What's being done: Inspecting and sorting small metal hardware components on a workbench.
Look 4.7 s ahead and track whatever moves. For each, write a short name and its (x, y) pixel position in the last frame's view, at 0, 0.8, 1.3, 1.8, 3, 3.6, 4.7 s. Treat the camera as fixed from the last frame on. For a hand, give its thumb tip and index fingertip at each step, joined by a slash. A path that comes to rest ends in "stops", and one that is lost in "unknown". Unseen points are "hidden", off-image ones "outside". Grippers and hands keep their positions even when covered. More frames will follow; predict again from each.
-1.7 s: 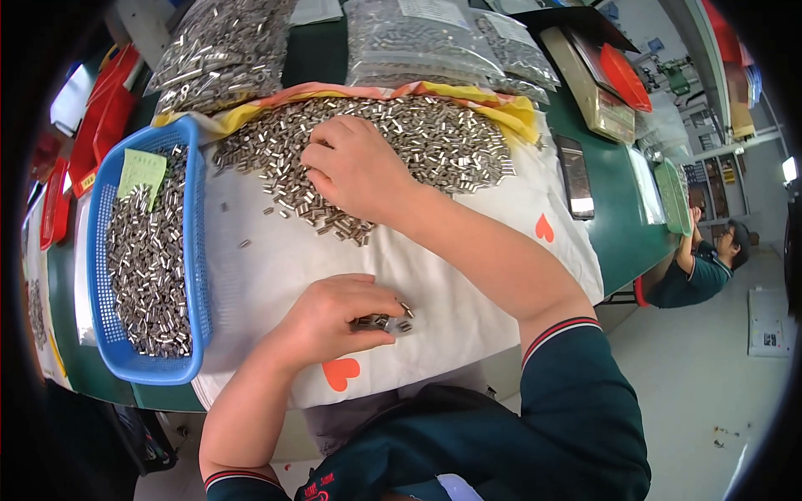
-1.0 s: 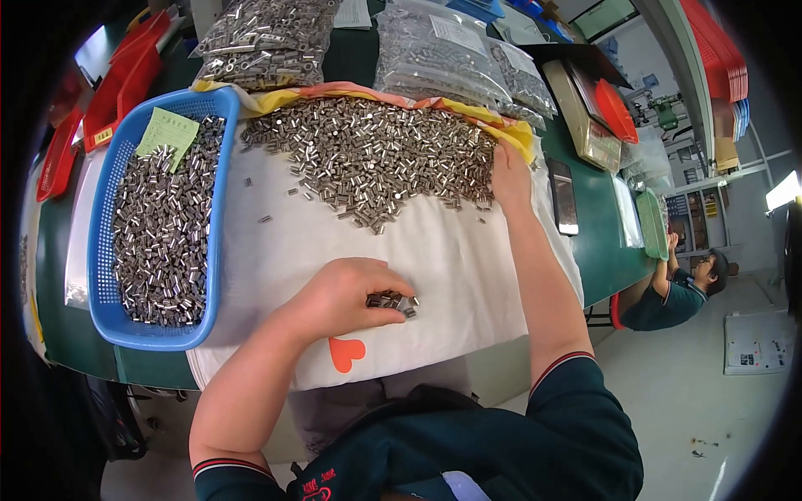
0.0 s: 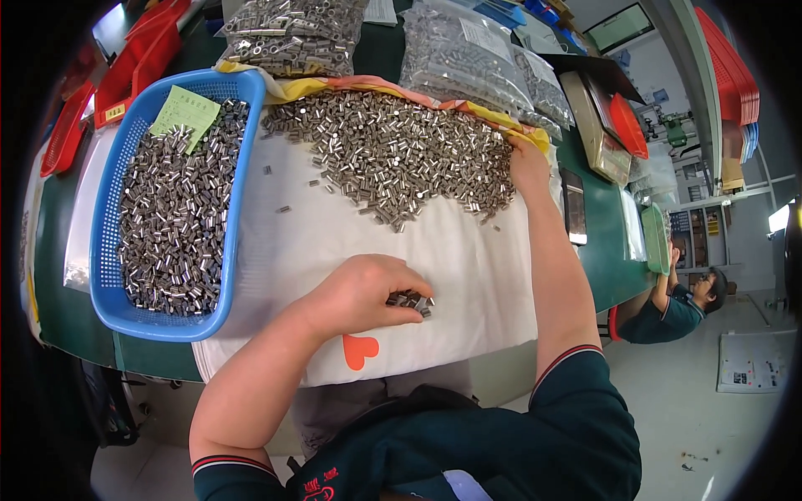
right hand: (516, 148)/(511, 138) (467, 140)/(459, 123) (501, 229)/(503, 212) (492, 161)/(490, 144) (303, 182)/(298, 172) (337, 146)/(330, 142) (470, 161)/(465, 147)

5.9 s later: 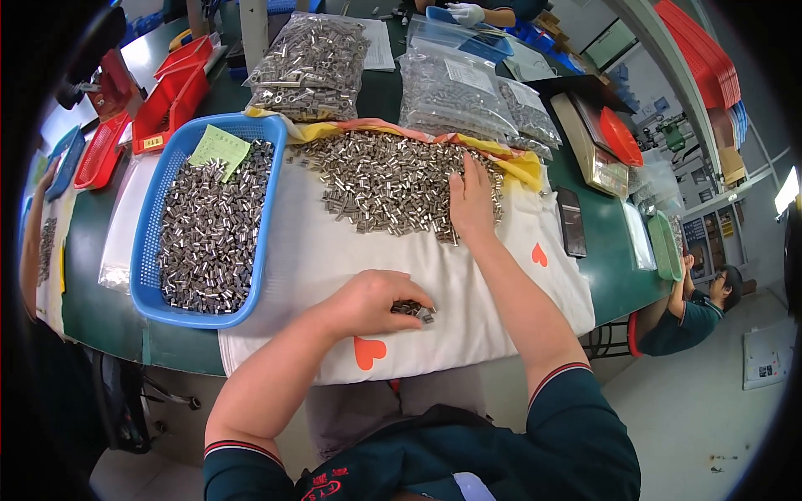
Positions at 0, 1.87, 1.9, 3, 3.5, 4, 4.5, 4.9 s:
silver ring gauge: (425, 314) (422, 322) (422, 323) (430, 326) (387, 254) (373, 247) (382, 256) (388, 268)
left hand: (417, 323)/(427, 304) (416, 337)/(428, 315) (416, 338)/(428, 317) (426, 342)/(437, 320) (388, 266)/(393, 241) (376, 260)/(376, 232) (386, 268)/(384, 243) (393, 284)/(393, 260)
right hand: (454, 175)/(468, 155) (438, 303)/(434, 297) (438, 306)/(434, 299) (432, 245)/(431, 244) (414, 223)/(414, 217) (397, 254)/(393, 246) (397, 260)/(400, 254) (404, 269)/(402, 260)

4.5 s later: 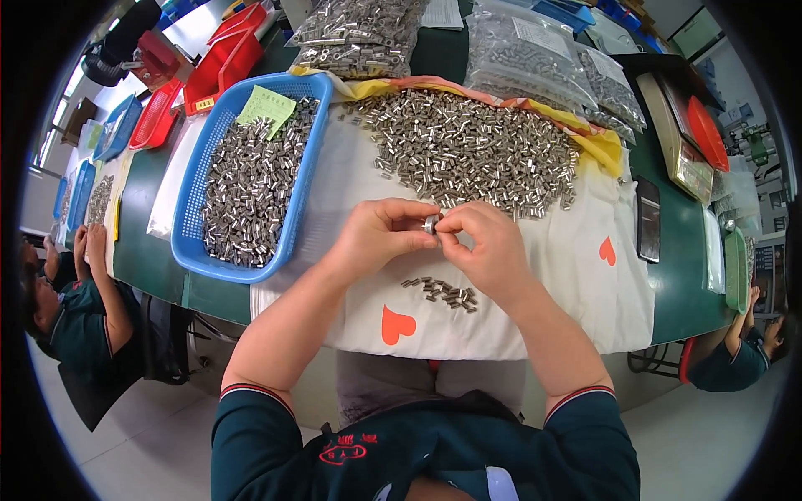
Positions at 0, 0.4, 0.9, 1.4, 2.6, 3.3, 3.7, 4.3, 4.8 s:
silver ring gauge: (431, 225) (436, 239) (450, 284) (434, 221) (446, 260) (435, 222) (446, 244) (436, 233) (436, 223)
left hand: (433, 240)/(436, 211) (438, 258)/(444, 231) (439, 302)/(455, 275) (433, 236)/(441, 207) (440, 280)/(451, 252) (434, 239)/(437, 213) (440, 264)/(446, 236) (437, 255)/(447, 227) (434, 237)/(437, 211)
right hand: (445, 232)/(448, 226) (453, 243)/(453, 233) (438, 211)/(438, 204) (451, 229)/(448, 220) (454, 213)/(453, 204) (446, 232)/(447, 224) (461, 227)/(460, 217) (457, 218)/(458, 213) (448, 231)/(446, 225)

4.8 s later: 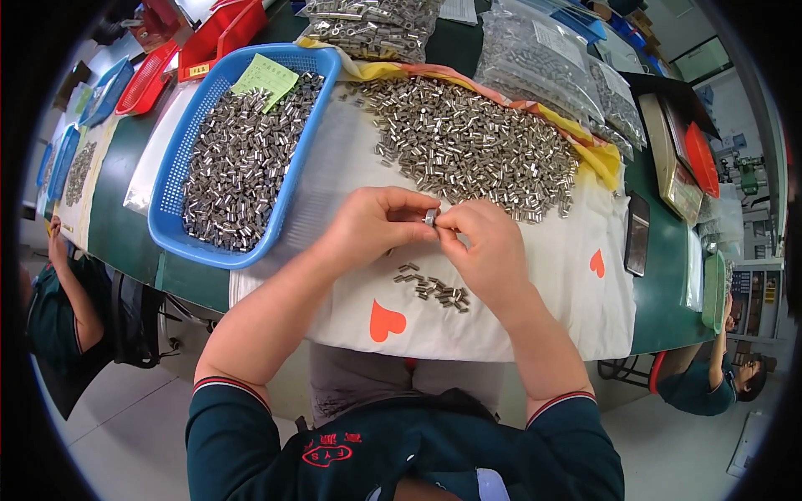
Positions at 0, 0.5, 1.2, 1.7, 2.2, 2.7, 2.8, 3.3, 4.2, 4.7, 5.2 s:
silver ring gauge: (431, 218) (440, 261) (433, 217) (430, 220) (441, 262) (433, 226) (431, 214) (430, 218) (437, 242) (437, 234) (434, 221)
left hand: (429, 232)/(433, 206) (433, 279)/(444, 249) (428, 232)/(435, 204) (431, 238)/(433, 212) (434, 283)/(445, 252) (432, 243)/(445, 215) (430, 230)/(441, 202) (432, 234)/(439, 208) (435, 261)/(446, 232) (433, 252)/(444, 226) (430, 234)/(438, 207)
right hand: (445, 228)/(443, 222) (464, 224)/(466, 217) (451, 227)/(451, 223) (446, 232)/(451, 227) (447, 206)/(447, 199) (447, 209)/(443, 204) (454, 210)/(452, 204) (444, 227)/(450, 218) (463, 204)/(462, 200) (464, 211)/(466, 205) (450, 232)/(451, 224)

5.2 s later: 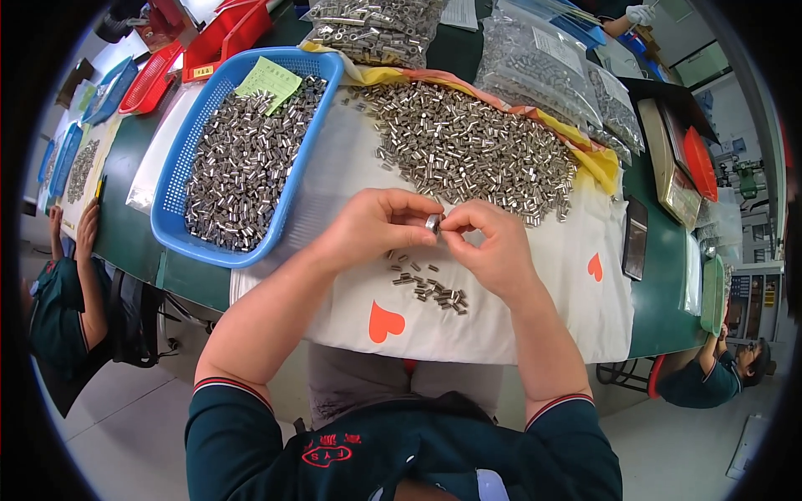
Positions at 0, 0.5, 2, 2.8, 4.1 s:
silver ring gauge: (434, 224) (434, 239) (430, 219) (427, 214) (439, 262)
left hand: (429, 237)/(438, 211) (435, 250)/(442, 224) (429, 235)/(433, 210) (426, 233)/(434, 203) (431, 282)/(445, 253)
right hand: (449, 235)/(450, 227) (451, 240)/(452, 230) (448, 231)/(449, 221) (455, 212)/(456, 208) (444, 214)/(445, 209)

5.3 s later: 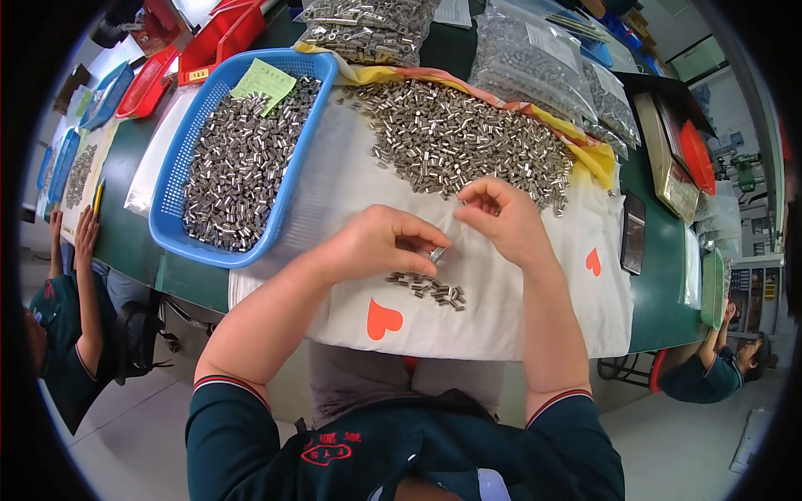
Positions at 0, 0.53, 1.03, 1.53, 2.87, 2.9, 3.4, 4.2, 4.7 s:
silver ring gauge: (436, 254) (428, 222) (427, 211) (434, 242) (428, 221) (429, 222) (438, 248) (430, 216) (435, 234)
left hand: (430, 272)/(442, 242) (426, 237)/(435, 212) (422, 228)/(429, 200) (431, 257)/(439, 229) (429, 233)/(434, 208) (430, 236)/(435, 211) (435, 266)/(443, 238) (428, 231)/(433, 206) (433, 249)/(440, 222)
right hand: (451, 221)/(459, 214) (452, 202)/(452, 200) (443, 220)/(440, 213) (470, 214)/(472, 205) (447, 231)/(450, 224) (447, 232)/(449, 225) (471, 209)/(474, 206) (443, 227)/(443, 220) (467, 220)/(469, 210)

